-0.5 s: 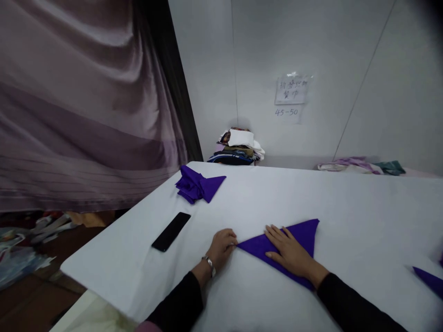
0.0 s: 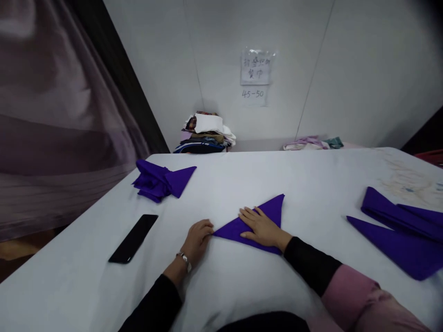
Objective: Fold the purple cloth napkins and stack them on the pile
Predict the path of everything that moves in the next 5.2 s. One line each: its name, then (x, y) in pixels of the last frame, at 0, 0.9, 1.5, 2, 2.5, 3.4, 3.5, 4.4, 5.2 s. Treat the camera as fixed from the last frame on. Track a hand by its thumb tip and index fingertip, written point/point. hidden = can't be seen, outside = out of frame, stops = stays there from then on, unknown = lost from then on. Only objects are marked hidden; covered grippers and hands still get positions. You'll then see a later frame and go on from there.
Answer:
purple cloth napkin: (262, 225) (260, 226) (258, 224) (259, 226) (259, 218) (244, 229) (244, 230) stops
left hand: (208, 234)/(214, 234) (249, 247)/(242, 222) (250, 246)/(243, 221) (237, 241)/(243, 221) (238, 221)/(240, 227) (227, 235)/(222, 237) (222, 235)/(216, 234) (209, 256)/(209, 239) (196, 253)/(199, 248)

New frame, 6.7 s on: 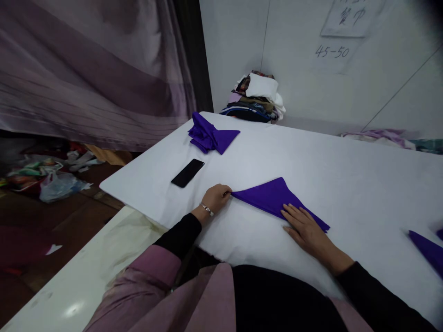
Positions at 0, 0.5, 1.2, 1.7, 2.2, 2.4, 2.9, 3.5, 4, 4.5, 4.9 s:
purple cloth napkin: (276, 198) (275, 198) (277, 198) (277, 198) (278, 197) (278, 195) (277, 194) (280, 203) (280, 211) (269, 210) (263, 205)
left hand: (228, 193)/(231, 193) (228, 192)/(230, 196) (251, 197)/(250, 189) (261, 209)/(262, 190) (263, 207)/(266, 191) (283, 218)/(290, 208) (286, 211)/(293, 212) (291, 232)/(296, 232) (284, 230)/(284, 234) (269, 210)/(267, 204) (260, 194)/(257, 191)

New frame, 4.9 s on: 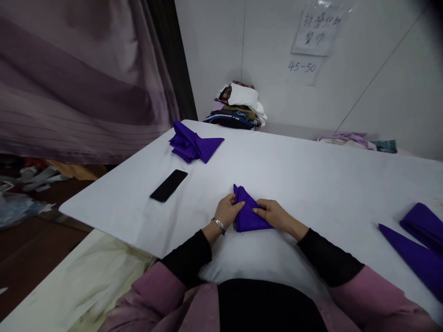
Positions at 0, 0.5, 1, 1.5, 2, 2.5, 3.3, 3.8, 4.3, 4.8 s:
left hand: (246, 203)/(243, 200) (247, 198)/(247, 200) (241, 195)/(243, 196) (241, 197)/(242, 198) (242, 199)/(240, 191) (242, 195)/(243, 198) (245, 217)/(239, 199) (234, 208)/(227, 193) (228, 193)/(228, 185) (225, 191)/(227, 185)
right hand: (253, 210)/(256, 214) (249, 199)/(245, 195) (248, 199)/(241, 195) (246, 204)/(238, 195) (245, 204)/(243, 201) (245, 202)/(252, 206) (236, 190)/(237, 191) (233, 192)/(236, 195) (231, 192)/(235, 194) (228, 190)/(234, 192)

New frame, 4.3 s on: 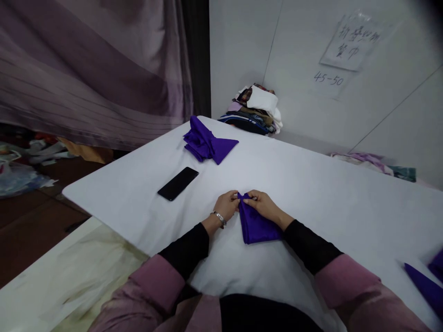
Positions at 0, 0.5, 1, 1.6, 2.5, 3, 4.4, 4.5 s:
purple cloth napkin: (256, 225) (255, 223) (255, 223) (255, 221) (293, 200) (283, 221) stops
left hand: (239, 200)/(240, 191) (237, 198)/(239, 191) (242, 195)/(241, 194) (240, 197)/(240, 196) (261, 197)/(266, 194) (252, 219)/(255, 220) (285, 205)/(284, 198) (284, 205)/(284, 196)
right hand: (245, 200)/(248, 203) (242, 197)/(247, 201) (241, 198)/(244, 199) (278, 226)/(275, 220) (326, 226)/(318, 225) (310, 238)/(299, 230) (292, 216)/(293, 199) (292, 216)/(294, 198)

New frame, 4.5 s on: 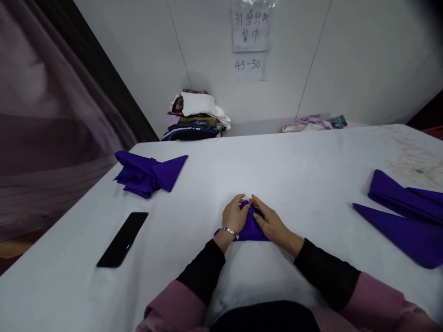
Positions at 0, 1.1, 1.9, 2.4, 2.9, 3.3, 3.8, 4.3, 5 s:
purple cloth napkin: (249, 226) (246, 228) (240, 228) (239, 228) (239, 228) (239, 228) (240, 228) (241, 229) (249, 226)
left hand: (247, 205)/(245, 196) (241, 205)/(245, 195) (212, 227)/(216, 225) (222, 242)/(218, 225) (223, 243)/(222, 235) (221, 239)/(223, 236) (219, 235)/(222, 239) (225, 236)/(227, 229) (256, 250)/(242, 219)
right hand: (255, 214)/(251, 196) (244, 233)/(241, 205) (244, 233)/(241, 208) (244, 240)/(239, 212) (244, 243)/(239, 214) (245, 242)/(237, 216) unknown

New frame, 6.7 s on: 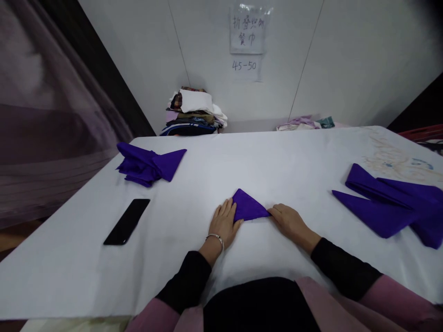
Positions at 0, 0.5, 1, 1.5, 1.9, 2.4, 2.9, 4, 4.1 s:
right hand: (271, 215)/(268, 216) (257, 221)/(249, 205) (257, 223)/(250, 207) (258, 217)/(250, 211) (262, 225)/(252, 217) (238, 230)/(234, 206) (265, 234)/(259, 211) (249, 214)/(241, 203) (249, 213)/(241, 203)

